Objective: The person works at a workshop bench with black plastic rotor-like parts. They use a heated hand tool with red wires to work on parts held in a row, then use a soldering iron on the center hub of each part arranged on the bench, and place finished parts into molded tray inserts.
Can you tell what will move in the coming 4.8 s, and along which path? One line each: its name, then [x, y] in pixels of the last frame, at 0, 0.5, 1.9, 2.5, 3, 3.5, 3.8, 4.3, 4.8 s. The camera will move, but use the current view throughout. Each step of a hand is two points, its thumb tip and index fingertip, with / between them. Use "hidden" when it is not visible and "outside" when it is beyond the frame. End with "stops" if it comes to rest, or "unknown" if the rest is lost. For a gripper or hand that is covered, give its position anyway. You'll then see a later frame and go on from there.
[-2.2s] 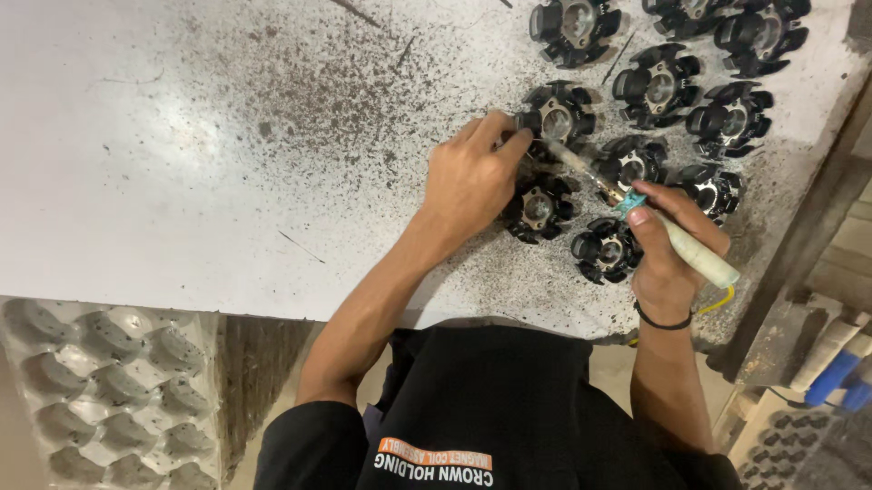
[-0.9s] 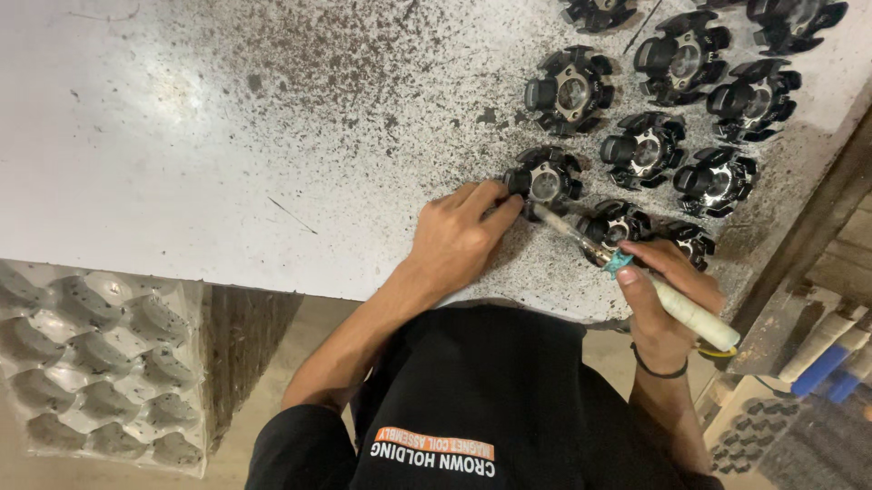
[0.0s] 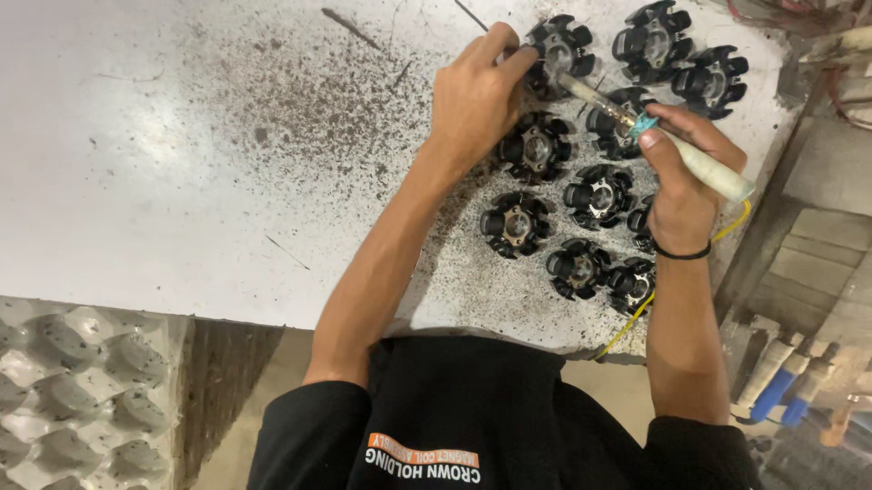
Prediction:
white soldering iron with teal collar: [650, 131] [642, 99] [642, 122] [644, 125] [650, 121] [682, 190] [612, 218] stops
left hand: [513, 73]/[528, 56] [523, 76]/[534, 68] [532, 66]/[546, 60] [532, 73]/[545, 64] [528, 75]/[542, 66] [522, 119]/[538, 106] [518, 163]/[534, 154] [516, 168]/[527, 160] [514, 169]/[527, 160]
right hand: [649, 139]/[654, 116] [643, 107]/[649, 89] [646, 127]/[650, 102] [647, 129]/[651, 104] [648, 129]/[652, 105] [677, 193]/[685, 171] [611, 225]/[619, 202] stops

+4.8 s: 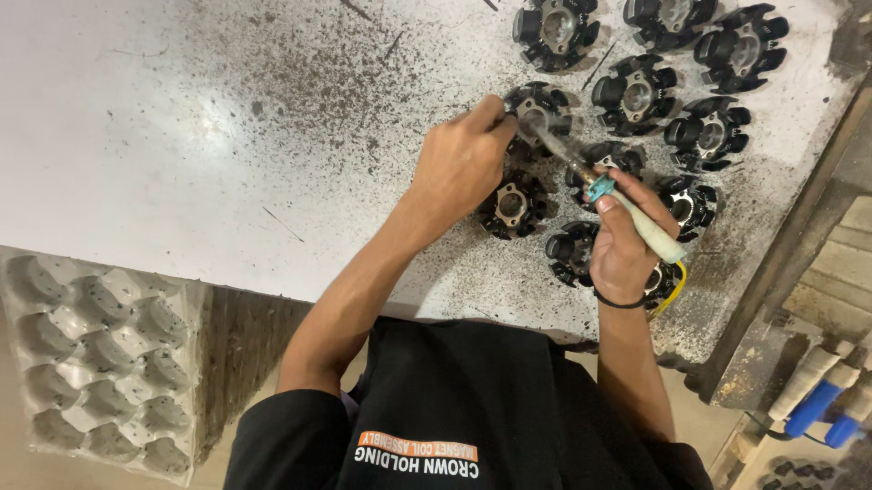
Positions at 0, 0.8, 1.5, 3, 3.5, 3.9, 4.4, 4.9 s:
white soldering iron with teal collar: [606, 192] [644, 233] [571, 278] [680, 316] [625, 344] stops
left hand: [493, 137]/[508, 127] [484, 160]/[492, 144] [482, 220]/[494, 205] [477, 253]/[501, 240] [539, 267]/[565, 259] [549, 274]/[568, 259] stops
right hand: [604, 202]/[612, 175] [640, 245]/[651, 220] [575, 286]/[580, 263] [691, 330]/[693, 303] [627, 352]/[638, 337] [627, 351]/[636, 333] [620, 350]/[632, 334] [627, 353]/[639, 337]

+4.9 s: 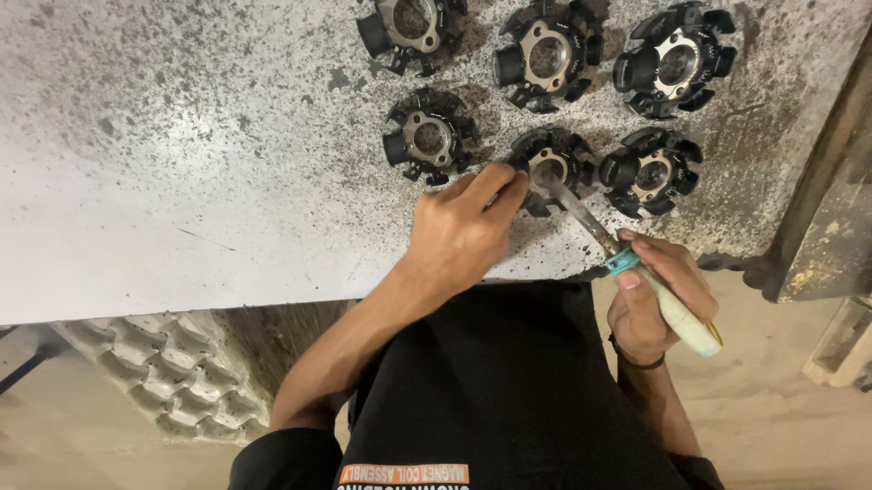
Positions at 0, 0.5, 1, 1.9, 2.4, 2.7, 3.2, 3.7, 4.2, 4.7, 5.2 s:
white soldering iron with teal collar: [627, 264] [677, 265] [643, 148] hidden hidden hidden [665, 93] [659, 137] outside outside outside
left hand: [500, 202]/[521, 176] [505, 193]/[519, 175] [485, 92]/[521, 47] [545, 52]/[548, 17] [537, 44]/[551, 2] [538, 54]/[547, 25] [526, 70]/[536, 42] [510, 84]/[525, 57] outside outside outside
right hand: [630, 276]/[647, 250] [689, 283]/[695, 247] [647, 160]/[664, 128] unknown

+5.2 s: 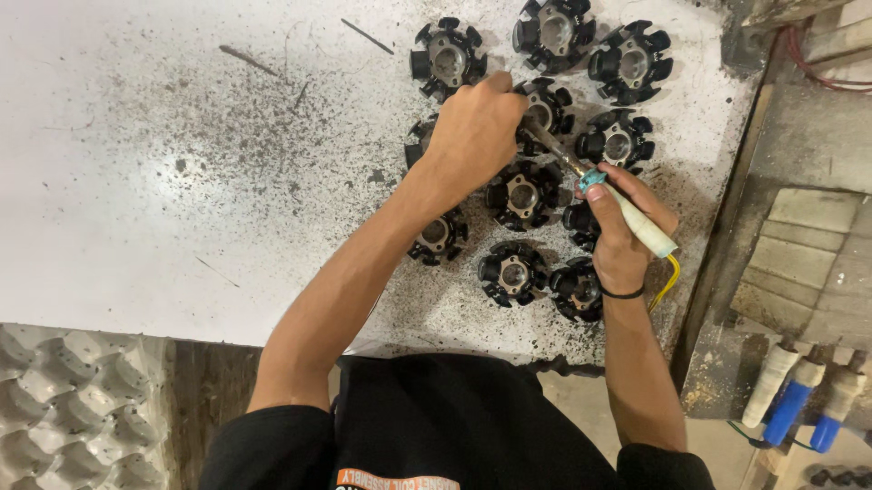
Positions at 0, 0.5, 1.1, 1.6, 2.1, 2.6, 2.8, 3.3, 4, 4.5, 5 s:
white soldering iron with teal collar: [597, 184] [603, 183] [709, 196] [619, 97] [639, 69] [636, 82] [637, 84] [631, 89] [740, 476] [735, 391] [735, 391]
blue-handled soldering iron: [803, 384] [803, 384] [803, 384] [803, 384] [803, 384] [803, 384] [803, 384] [803, 384] [803, 384] [787, 407] [709, 478]
thin solder wire: [378, 296] [382, 300] [385, 312] [389, 255] [402, 234] [409, 232] [412, 229] [407, 227] hidden hidden hidden
left hand: [501, 126]/[510, 117] [505, 122]/[515, 115] [507, 130]/[525, 124] [507, 47]/[538, 17] [522, 27]/[531, 28] [516, 40]/[525, 35] [524, 36]/[528, 36] [526, 30]/[528, 30] [553, 390]/[566, 391] [537, 410]/[551, 412] [588, 427]/[599, 429]
right hand: [596, 188]/[605, 167] [601, 188]/[612, 165] [687, 197]/[701, 169] [619, 105]/[629, 81] [643, 69]/[640, 50] [642, 84]/[642, 65] [641, 87]/[643, 67] [634, 88]/[638, 64] outside/[754, 471] [720, 411]/[731, 404] [685, 472]/outside

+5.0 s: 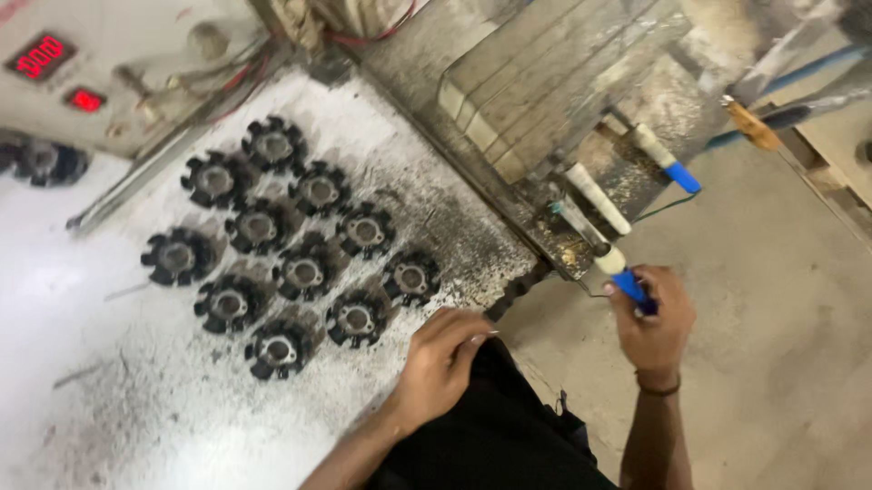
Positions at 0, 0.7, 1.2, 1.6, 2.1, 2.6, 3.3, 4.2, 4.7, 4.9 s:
blue-handled soldering iron: [620, 272] [494, 275] [513, 292] [509, 296] [511, 288] [508, 289] [523, 248] [464, 222] stops
left hand: [477, 336]/[484, 330] [445, 315]/[454, 294] [396, 295]/[397, 281] [403, 299]/[401, 285] [400, 306]/[401, 288] [400, 318]/[400, 290] [373, 322]/[376, 299] [349, 250]/[355, 238] stops
right hand: [609, 285]/[633, 274] [538, 279]/[494, 253] [511, 306]/[510, 289] [507, 311]/[506, 296] [509, 304]/[505, 290] [508, 301]/[505, 286] [518, 257]/[509, 244] [460, 226]/[460, 217] [459, 223]/[459, 210] [460, 224]/[455, 217]

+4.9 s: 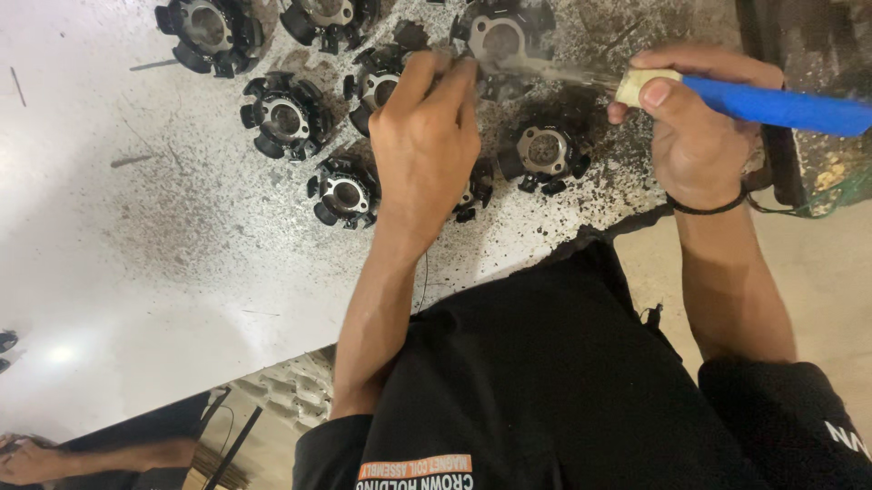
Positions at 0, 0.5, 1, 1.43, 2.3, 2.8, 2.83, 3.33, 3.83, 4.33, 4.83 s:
blue-handled soldering iron: [674, 90] [673, 90] outside outside outside outside outside outside outside outside outside
thin solder wire: [426, 269] [419, 262] [362, 291] [386, 265] [391, 262] [393, 256] [394, 250] [355, 215] [363, 197] [373, 207] [372, 191]
left hand: [465, 82]/[470, 62] [460, 75]/[467, 61] outside outside outside outside outside outside outside outside outside
right hand: [661, 84]/[658, 63] [663, 83]/[668, 65] outside outside outside outside outside outside outside outside outside

